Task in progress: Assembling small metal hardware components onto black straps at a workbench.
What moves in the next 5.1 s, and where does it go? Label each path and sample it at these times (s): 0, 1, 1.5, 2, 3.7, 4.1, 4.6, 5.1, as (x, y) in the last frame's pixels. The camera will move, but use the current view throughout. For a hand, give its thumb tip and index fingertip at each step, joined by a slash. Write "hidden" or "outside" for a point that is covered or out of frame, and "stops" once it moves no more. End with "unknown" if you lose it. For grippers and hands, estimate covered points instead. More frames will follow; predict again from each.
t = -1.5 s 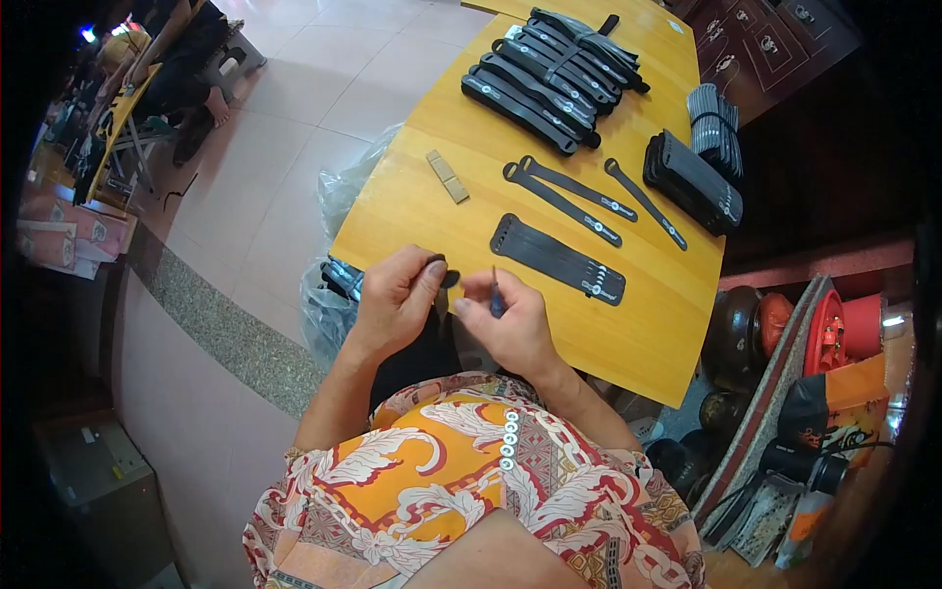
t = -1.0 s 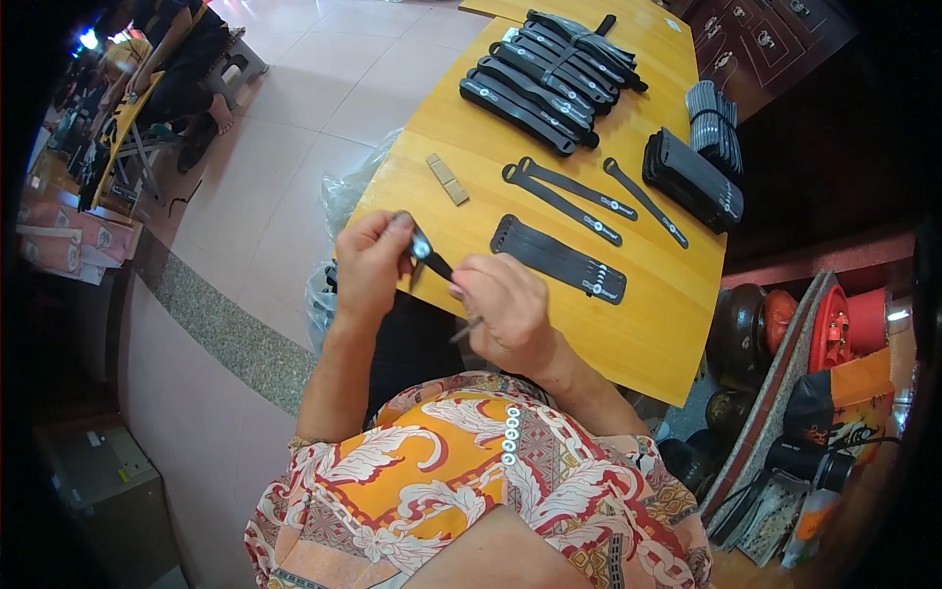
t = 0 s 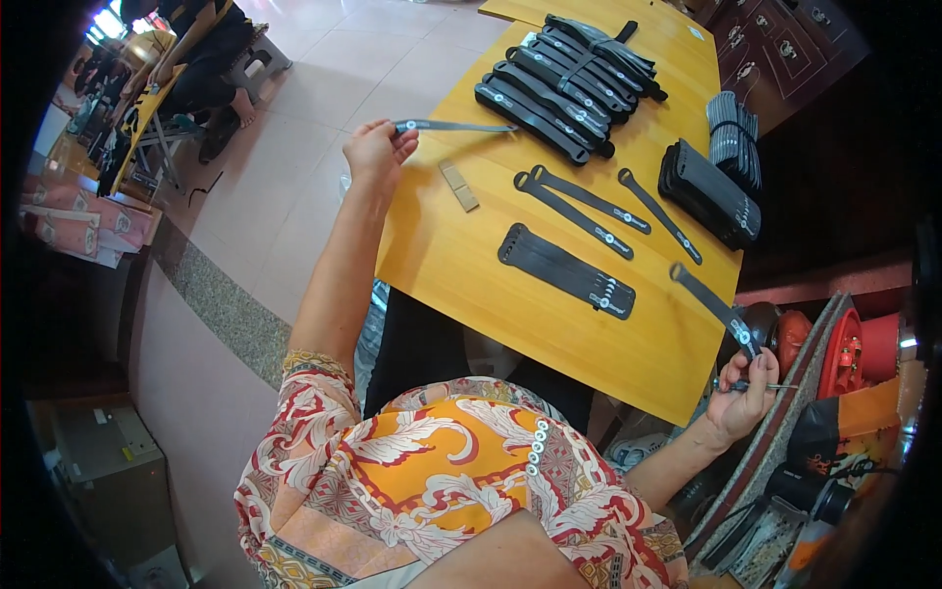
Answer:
black strap with white logo: (717, 308) (562, 306) (566, 283) (566, 280) (567, 273) (565, 270) (583, 277) (583, 277)
black strap with white logo: (574, 215) (574, 215) (574, 215) (574, 215) (574, 215) (574, 215) (552, 209) (573, 238)
small blue-handled awl: (754, 386) (665, 346) (645, 335) (645, 330) (606, 315) (647, 301) (570, 188) (598, 217)
left hand: (387, 122)/(387, 117) (486, 294)/(491, 290) (493, 264)/(496, 258) (490, 258)/(489, 257) (519, 251)/(512, 246) (516, 231)/(514, 225) (520, 185)/(515, 165) (533, 238)/(542, 224)
right hand: (766, 358)/(761, 347) (638, 334)/(634, 329) (626, 324)/(624, 324) (625, 321)/(623, 326) (602, 306)/(612, 305) (622, 292)/(617, 302) (562, 190)/(575, 197) (577, 220)/(587, 222)

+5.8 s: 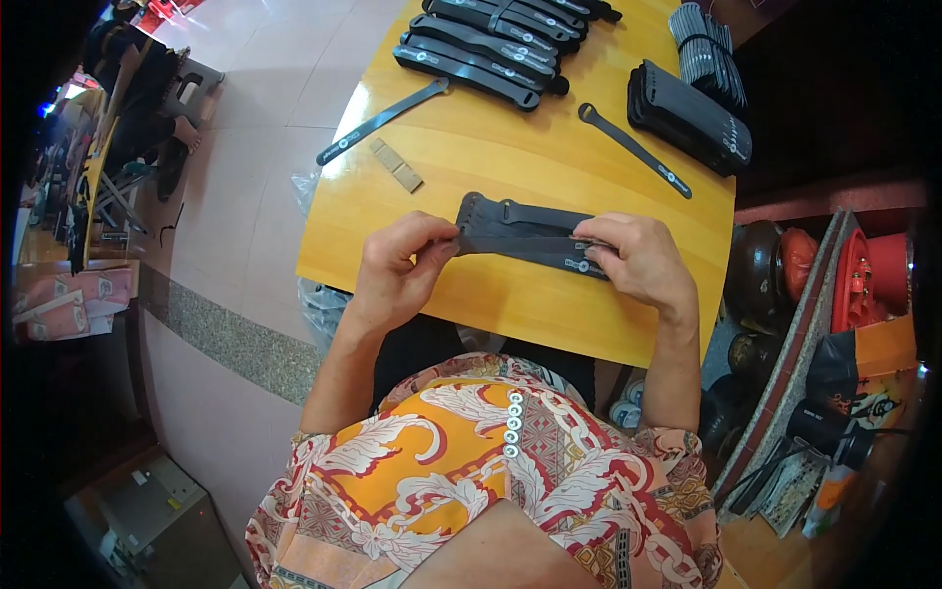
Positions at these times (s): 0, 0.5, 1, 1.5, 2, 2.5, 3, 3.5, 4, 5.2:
black strap with white logo: (527, 247) (547, 223) (554, 123) (774, 268) (694, 268) stops
black strap with white logo: (567, 221) (569, 197) (558, 194) (573, 167) (533, 134) (452, 134) (564, 292) (540, 304) (541, 292) (532, 261)
small blue-handled awl: (596, 243) (575, 199) (614, 175) (712, 293) (636, 265) (552, 239) (622, 314) (641, 307) (637, 296) (643, 284)
left hand: (445, 245)/(451, 236) (491, 251)/(507, 228) (530, 219)/(529, 195) (522, 191)/(515, 192) (520, 181)/(508, 190) (464, 144)/(481, 152) (491, 279)/(533, 264) (458, 284)/(472, 261) (453, 282)/(460, 272) (456, 236)/(449, 237)
right hand: (592, 252)/(584, 239) (584, 207)/(578, 195) (586, 189)/(576, 182) (729, 274)/(723, 267) (691, 285)/(703, 276) (549, 236)/(568, 235) (647, 296)/(596, 259) (607, 311)/(602, 300) (611, 303)/(606, 296) (615, 279)/(616, 278)

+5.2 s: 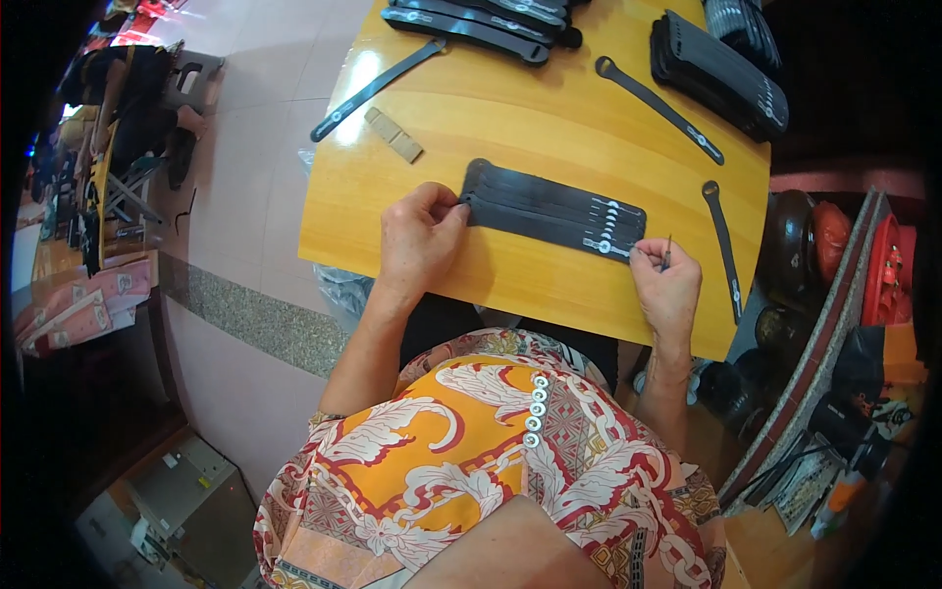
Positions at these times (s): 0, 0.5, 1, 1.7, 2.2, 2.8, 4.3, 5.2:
black strap with white logo: (727, 250) (727, 250) (727, 250) (727, 250) (718, 237) (610, 297) (540, 239) (541, 239)
small blue-handled awl: (667, 256) (659, 253) (661, 255) (697, 255) (721, 256) hidden (658, 254) (660, 253)
left hand: (460, 207)/(453, 207) (453, 205)/(448, 204) (462, 205)/(453, 203) (472, 188)/(467, 184) (452, 211)/(451, 198) (535, 281)/(552, 245) (458, 215)/(450, 210) (459, 214)/(451, 209)
right hand: (636, 250)/(638, 248) (633, 244)/(633, 247) (637, 248)/(641, 251) (619, 230)/(625, 229) (710, 242)/(715, 233) (635, 302)/(639, 294) (634, 253)/(636, 252) (635, 252)/(638, 255)

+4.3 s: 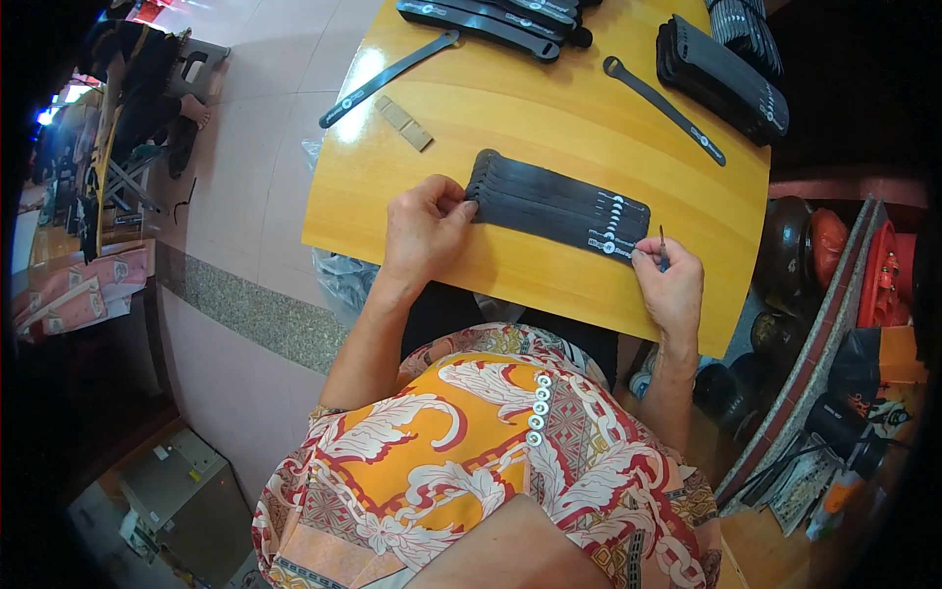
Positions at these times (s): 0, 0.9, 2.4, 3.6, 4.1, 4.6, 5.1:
black strap with white logo: (389, 74) (389, 74) (389, 74) (378, 79) (467, 175) (489, 256) (536, 261)
black strap with white logo: (551, 230) (552, 229) (548, 228) (545, 251) stops
small blue-handled awl: (662, 252) (664, 251) (662, 246) (677, 265) (490, 238) (581, 307) (642, 276)
left hand: (468, 205)/(460, 200) (469, 205)/(461, 199) (461, 201)/(440, 201) (333, 122)/(330, 116) (440, 235)/(445, 219) (423, 197)/(445, 186) (449, 229)/(452, 222)
right hand: (639, 251)/(641, 250) (640, 249)/(643, 253) (636, 247)/(653, 244) (658, 232)/(638, 239) (457, 245)/(446, 225) (563, 315)/(567, 317) (622, 282)/(616, 277)

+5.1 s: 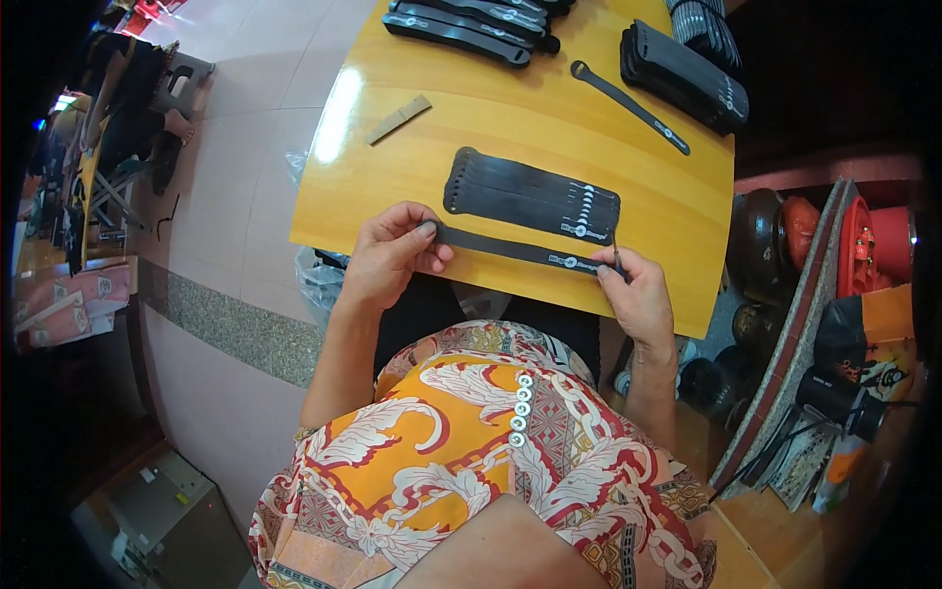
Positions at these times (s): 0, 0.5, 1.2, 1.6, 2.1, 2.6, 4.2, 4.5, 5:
black strap with white logo: (515, 250) (525, 232) (522, 232) (518, 231) (525, 233) (526, 228) (543, 229) stops
black strap with white logo: (633, 106) (633, 106) (633, 106) (633, 106) (633, 106) (633, 106) (643, 122) (653, 213) (603, 190)
small blue-handled awl: (618, 262) (629, 247) (632, 246) (630, 243) (634, 245) (624, 238) hidden (676, 203) (651, 155)
thick stack of black straps: (684, 78) (684, 78) (684, 78) (684, 78) (684, 78) (684, 78) (684, 78) (685, 133) (691, 113)
left hand: (432, 223)/(435, 218) (443, 207)/(444, 204) (445, 207)/(441, 203) (439, 207)/(435, 203) (448, 207)/(442, 202) (445, 206)/(437, 201) (637, 517)/(656, 514) (505, 184)/(498, 150) (615, 135)/(626, 147)
right hand: (599, 268)/(593, 265) (609, 246)/(609, 240) (611, 247)/(611, 243) (608, 245)/(608, 241) (612, 247)/(614, 243) (610, 245)/(614, 240) (655, 145)/(655, 127) (652, 198)/(654, 179) (628, 155)/(621, 145)

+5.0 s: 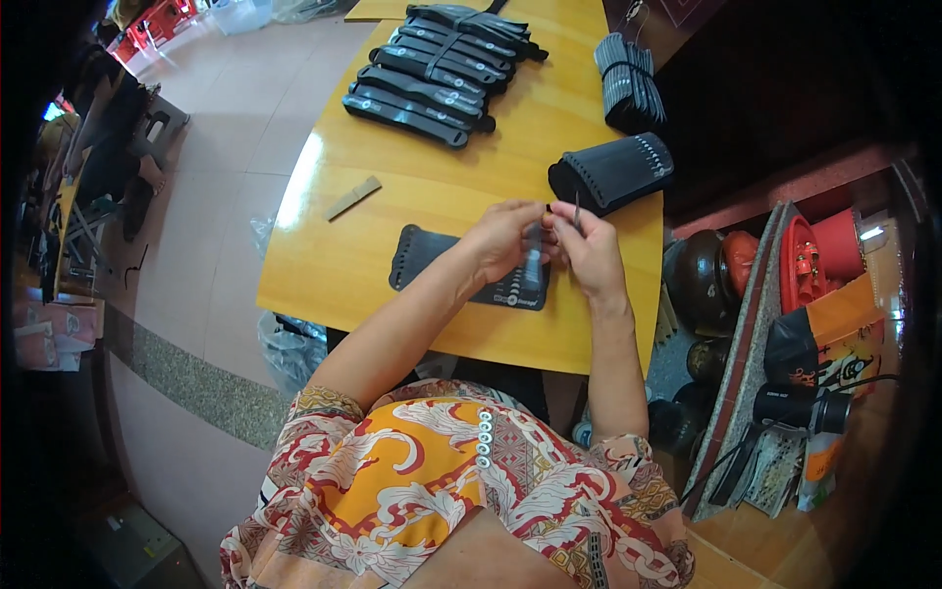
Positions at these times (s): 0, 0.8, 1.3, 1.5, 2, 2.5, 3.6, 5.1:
black strap with white logo: (534, 253) (541, 258) (501, 292) (460, 227) (452, 289) (452, 316) (464, 300) (468, 296)
small blue-handled awl: (577, 216) (606, 210) (599, 193) (591, 227) (542, 311) (554, 325) (563, 310) (565, 308)
thick stack of black straps: (612, 174) (611, 160) (613, 145) stops
left hand: (543, 203)/(554, 212) (556, 265)/(552, 252) (517, 263)/(525, 244) (471, 239)/(462, 203) (393, 255)/(399, 238) (377, 303)/(378, 295) (390, 291)/(388, 287) (396, 281)/(392, 279)
right hand: (556, 219)/(550, 211) (584, 188)/(580, 195) (583, 173)/(578, 172) (562, 224)/(563, 212) (523, 321)/(518, 318) (529, 335)/(529, 331) (547, 312)/(547, 308) (549, 306)/(551, 306)

